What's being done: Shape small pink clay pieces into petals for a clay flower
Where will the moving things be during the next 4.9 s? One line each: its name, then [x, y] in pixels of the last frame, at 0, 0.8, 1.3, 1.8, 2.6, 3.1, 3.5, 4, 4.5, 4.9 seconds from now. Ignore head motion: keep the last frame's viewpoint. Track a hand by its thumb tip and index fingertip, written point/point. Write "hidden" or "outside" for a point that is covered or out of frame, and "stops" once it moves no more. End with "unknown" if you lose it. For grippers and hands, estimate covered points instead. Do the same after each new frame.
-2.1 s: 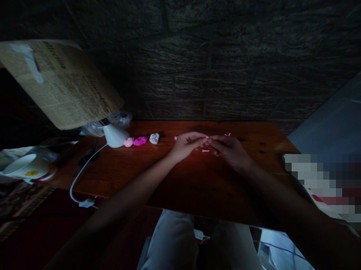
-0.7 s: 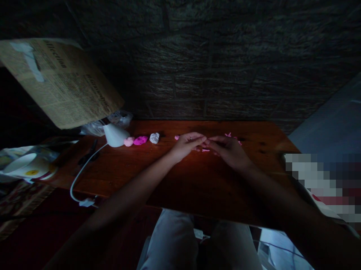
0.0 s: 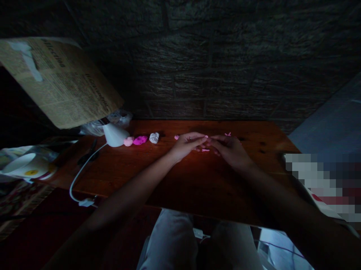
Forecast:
left hand: [208, 139]/[208, 139] [209, 142]/[207, 144] [208, 140]/[206, 143] [206, 140]/[205, 145] [208, 142]/[207, 146] [208, 142]/[207, 145] [207, 143]/[207, 145] [208, 145]/[206, 144] [208, 152]/[207, 152] [205, 144]/[207, 144]
right hand: [205, 138]/[203, 144] [205, 139]/[204, 142] [205, 139]/[204, 142] [205, 140]/[204, 145] [206, 140]/[204, 141] [204, 140]/[205, 143] [205, 141]/[204, 142] [208, 138]/[207, 142] [208, 139]/[206, 142] [210, 136]/[209, 136]

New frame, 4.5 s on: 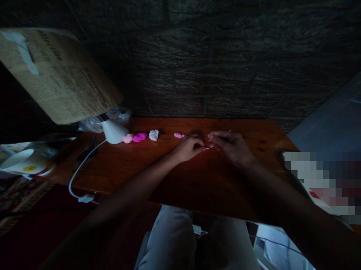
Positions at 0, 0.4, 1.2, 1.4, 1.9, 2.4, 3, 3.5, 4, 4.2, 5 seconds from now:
small pink clay petal: [206, 149] [205, 141] [204, 138] [205, 137] [204, 136] [204, 135] [204, 133] stops
left hand: [208, 149]/[207, 149] [205, 142]/[206, 142] [205, 139]/[205, 139] [207, 140]/[207, 137] [209, 140]/[205, 134] [208, 140]/[205, 136] [208, 138]/[205, 134] [208, 139]/[207, 134] [208, 139]/[207, 134] [208, 139]/[209, 134] [207, 136]/[207, 132]
right hand: [207, 136]/[205, 139] [210, 133]/[209, 134] [209, 134]/[207, 139] [211, 132]/[210, 133] [209, 133]/[210, 132] [208, 134]/[209, 133] [207, 134]/[207, 135] stops

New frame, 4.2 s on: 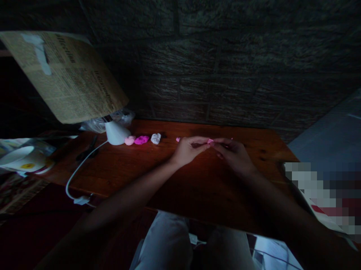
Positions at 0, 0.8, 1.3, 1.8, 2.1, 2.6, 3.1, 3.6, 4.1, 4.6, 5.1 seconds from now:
right hand: [209, 143]/[208, 144] [210, 142]/[208, 143] [211, 144]/[211, 143] [213, 141]/[213, 139] [214, 140]/[214, 140] [212, 141]/[211, 142] [211, 141]/[210, 142] [210, 143]/[208, 140] [209, 144]/[205, 140] [210, 143]/[205, 141] [208, 146]/[203, 137]

